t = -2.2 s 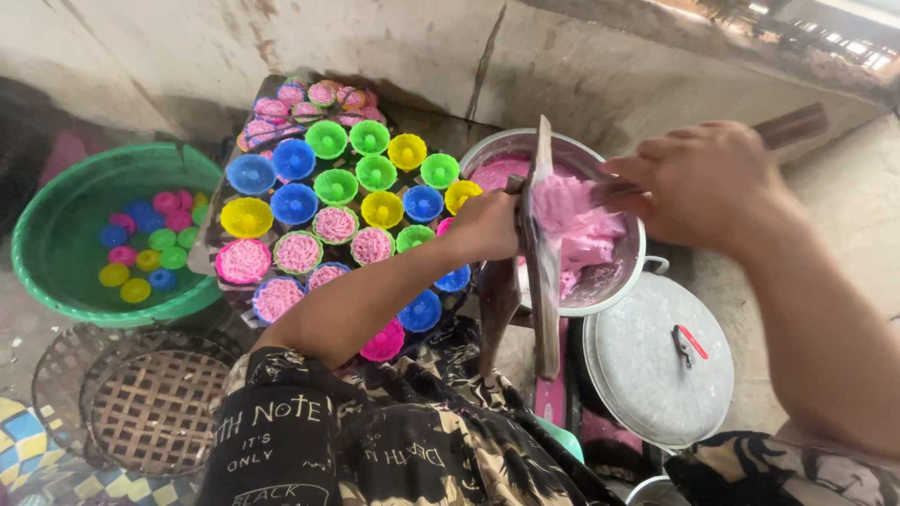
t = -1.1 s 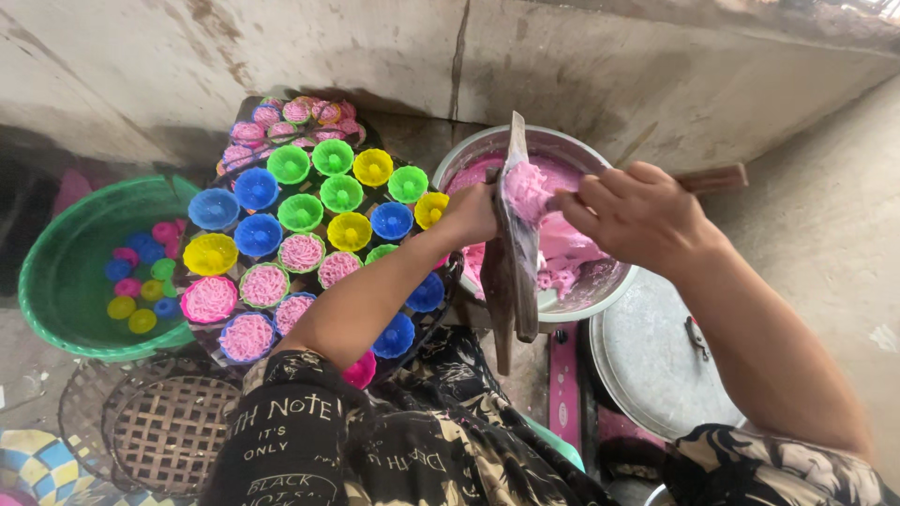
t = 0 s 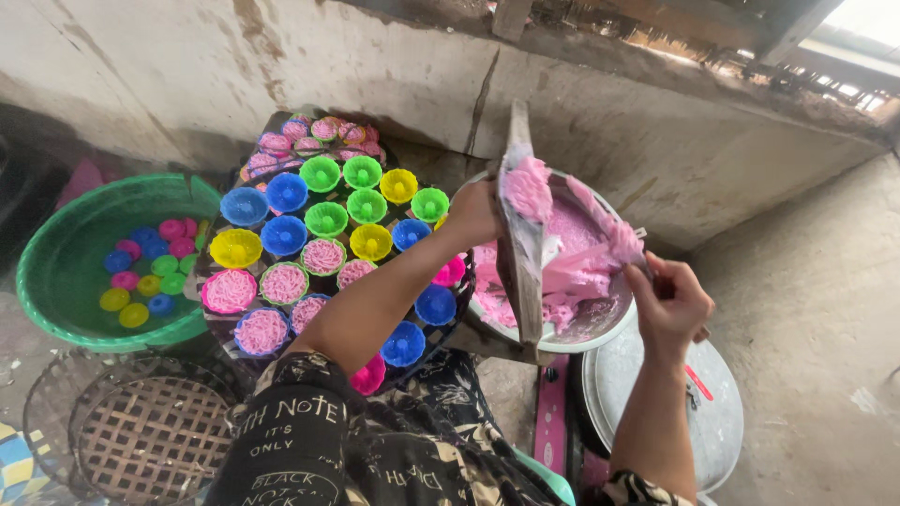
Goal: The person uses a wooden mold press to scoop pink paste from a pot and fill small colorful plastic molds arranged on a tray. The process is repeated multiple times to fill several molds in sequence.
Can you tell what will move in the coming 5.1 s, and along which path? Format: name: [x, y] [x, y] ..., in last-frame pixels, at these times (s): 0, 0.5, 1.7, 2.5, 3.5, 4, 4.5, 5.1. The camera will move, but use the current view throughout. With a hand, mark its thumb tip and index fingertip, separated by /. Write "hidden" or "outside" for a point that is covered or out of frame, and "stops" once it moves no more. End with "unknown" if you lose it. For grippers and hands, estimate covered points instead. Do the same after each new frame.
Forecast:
wooden press half with metal cylinder: [522, 218] [519, 226] [250, 223] [298, 309] [326, 345] [306, 347] [337, 340] [331, 351]
wooden press half with white plunger: [506, 274] [500, 278] [435, 337] [305, 253] [364, 291] [334, 302] [361, 308] [356, 326]
left hand: [515, 212]/[511, 192] [510, 219]/[510, 206] [298, 265]/[320, 212] [289, 345]/[280, 329] [159, 202]/[224, 170] [126, 228]/[183, 215] [163, 226]/[196, 213] [153, 226]/[214, 237]
right hand: [631, 267]/[650, 258] [597, 259]/[614, 252] [518, 329]/[426, 336] [341, 381]/[294, 299] [465, 315]/[431, 374] [434, 332]/[418, 346] [461, 338]/[465, 356] [450, 361]/[455, 370]

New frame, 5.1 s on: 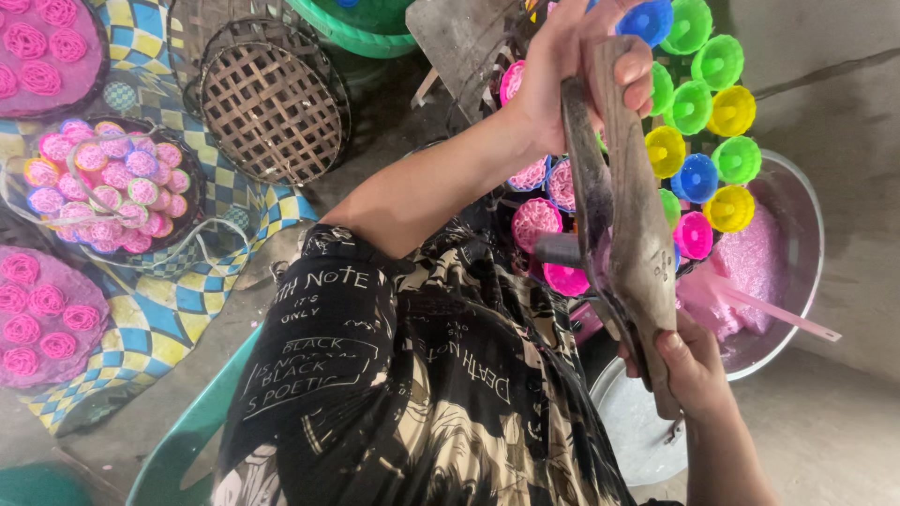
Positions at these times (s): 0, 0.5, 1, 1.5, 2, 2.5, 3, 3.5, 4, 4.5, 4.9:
wooden press half with metal cylinder: [593, 242] [626, 275] [585, 253] [598, 275] [609, 267] [612, 257] [596, 257] [461, 232] [512, 236] [659, 292] [667, 191]
wooden press half with white plunger: [643, 246] [677, 273] [635, 259] [646, 271] [648, 271] [647, 271] [644, 270] [420, 168] [475, 182] [746, 286] outside
flat wooden spatula: hidden hidden hidden hidden [678, 337] [678, 337] [678, 337] [678, 337] [678, 337] [693, 351] [705, 362]
left hand: outside/[633, 49] [637, 36]/[678, 69] [590, 41]/[598, 95] [614, 34]/[652, 87] [581, 246]/[572, 249] [541, 271]/[554, 239] [547, 260]/[608, 201] [503, 200]/[497, 160] [531, 222]/[536, 173] [656, 277]/[691, 259] [651, 214]/[682, 190]
right hand: [673, 335]/[632, 324] [716, 356]/[659, 356] [664, 335]/[633, 343] [673, 353]/[640, 349] [664, 361]/[617, 343] [660, 349]/[612, 327] [658, 367]/[610, 326] [546, 291]/[551, 271] [582, 286]/[604, 269] [729, 273]/[814, 236] outside

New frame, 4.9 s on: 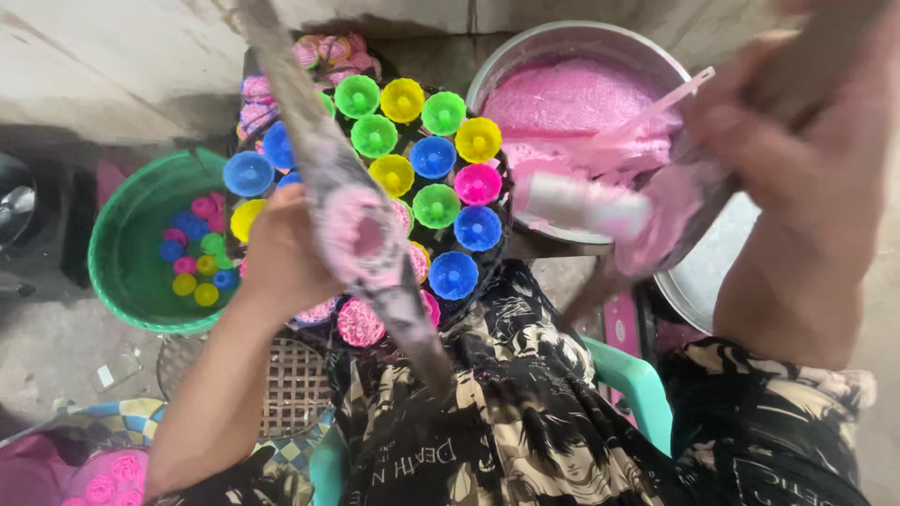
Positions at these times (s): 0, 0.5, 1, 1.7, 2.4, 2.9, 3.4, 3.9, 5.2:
wooden press half with metal cylinder: [360, 232] [297, 130] [245, 153] [245, 172] [316, 172] [429, 188] [562, 168] [563, 156] [532, 145]
wooden press half with white plunger: [710, 190] [492, 119] [425, 140] [443, 176] [493, 188] [508, 239] [539, 212] stops
flat wooden spatula: [628, 226] [654, 219] [608, 184] [561, 177] [566, 204] [680, 187] [762, 104] [801, 127] [777, 96]
left hand: [375, 252]/[368, 218] [381, 144]/[351, 122] [317, 152]/[278, 128] [322, 190]/[289, 159] [405, 200]/[375, 168] [475, 209]/[474, 180] [557, 169]/[551, 151] [531, 145]/[528, 133] [518, 117]/[513, 111]
right hand: [723, 114]/[744, 71] [581, 174]/[590, 145] [618, 191]/[630, 204] [528, 190]/[534, 187] [568, 211]/[563, 208] [704, 195]/[692, 189] [762, 121]/[753, 84] [712, 126]/[726, 109] [725, 109]/[743, 77]

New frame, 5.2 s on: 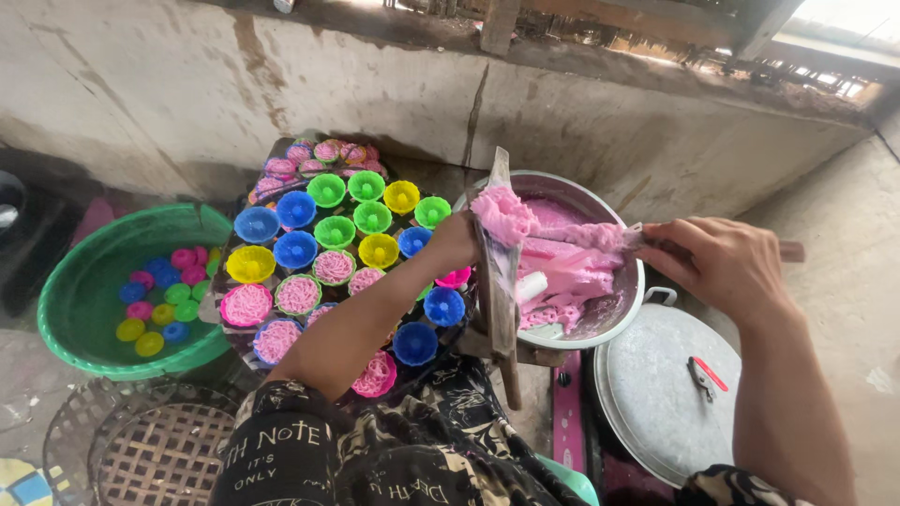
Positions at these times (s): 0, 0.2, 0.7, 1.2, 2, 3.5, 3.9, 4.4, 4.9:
wooden press half with metal cylinder: [498, 260] [523, 267] [494, 250] [485, 219] [514, 258] [365, 311] [378, 302] [449, 366] [414, 338]
wooden press half with white plunger: [495, 320] [498, 322] [496, 327] [503, 303] [502, 332] [393, 265] [376, 255] [516, 290] [453, 294]
flat wooden spatula: [661, 242] [661, 238] [706, 239] [610, 281] [583, 260] hidden hidden hidden hidden
left hand: [489, 236]/[485, 231] [503, 260]/[499, 251] [480, 237]/[480, 225] [481, 213]/[475, 205] [503, 239]/[505, 229] [354, 342]/[348, 326] [378, 328]/[367, 311] [363, 270]/[351, 151] [294, 207]/[342, 200]
right hand: [639, 252]/[650, 233] [616, 253]/[631, 242] [668, 235]/[683, 225] [608, 285]/[612, 275] [582, 273]/[596, 262] [419, 371]/[394, 301] [404, 383]/[417, 246] [627, 371]/[501, 400] [547, 362]/[502, 357]

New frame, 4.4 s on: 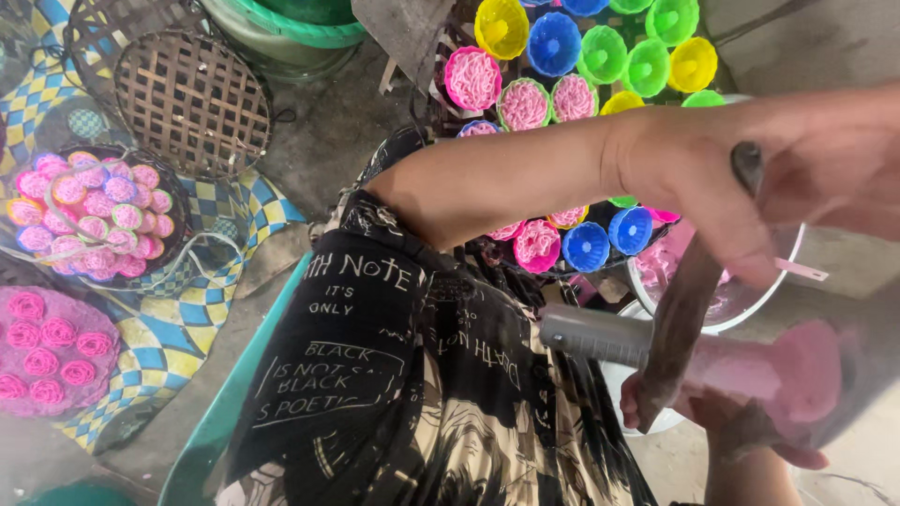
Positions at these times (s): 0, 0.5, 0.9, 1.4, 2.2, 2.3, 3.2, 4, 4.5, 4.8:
wooden press half with metal cylinder: [675, 330] [621, 251] [593, 259] [614, 278] [635, 249] [641, 241] [628, 259] [674, 172] [664, 251] [659, 222]
wooden press half with white plunger: [851, 358] [708, 254] [666, 263] [698, 284] [693, 248] [695, 243] [672, 263] [716, 179] [778, 277] [841, 331]
left hand: [739, 216]/outside [655, 12]/[710, 54] [604, 30]/[644, 88] [653, 27]/[739, 80] [684, 43]/[684, 94] [692, 25]/[691, 77] [666, 47]/[672, 86] [650, 172]/[657, 151] [625, 263]/[627, 231] [622, 214]/[626, 208]
right hand: [798, 441]/[638, 349] [733, 377]/[643, 301] [686, 389]/[638, 315] [722, 408]/[636, 330] [716, 330]/[656, 309] [716, 318]/[656, 317] [687, 328]/[656, 336] [689, 239]/[638, 235] [700, 274]/[750, 252] [811, 305]/outside

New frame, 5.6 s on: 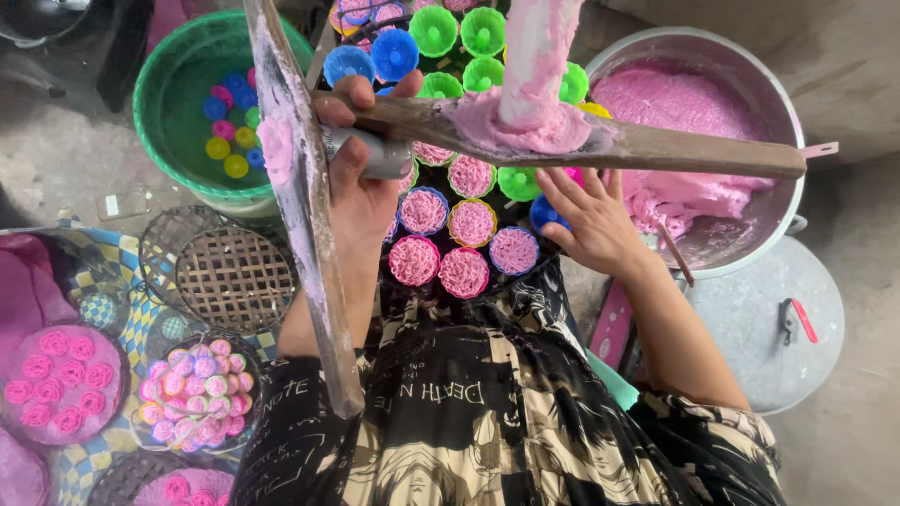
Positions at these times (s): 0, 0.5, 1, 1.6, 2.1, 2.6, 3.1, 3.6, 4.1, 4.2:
wooden press half with metal cylinder: [292, 155] [284, 164] [303, 125] [469, 54] [481, 55] [469, 79] [459, 103] [659, 207] [658, 179] [659, 159]
wooden press half with white plunger: [534, 138] [522, 149] [531, 125] [652, 127] [658, 137] [653, 147] [627, 196] [602, 248] [609, 231] [611, 221]
flat wooden spatula: [675, 254] [675, 254] [654, 232] [722, 221] [712, 204] [628, 194] [713, 243] [862, 218] outside outside
left hand: [358, 157]/[347, 133] [354, 162]/[344, 135] [376, 125]/[361, 103] [534, 89]/[506, 61] [545, 98]/[522, 68] [534, 115]/[512, 87] [532, 152]/[518, 121] [634, 218]/[645, 192] [636, 175]/[635, 148] [643, 166]/[639, 138]
right hand: [540, 229]/[544, 171] [515, 217]/[518, 170] [641, 240]/[665, 233] [683, 218]/[685, 216] [664, 200]/[666, 197] [617, 202]/[619, 201] [726, 259]/[723, 248] [897, 252]/[874, 213] [839, 201]/[822, 186] outside

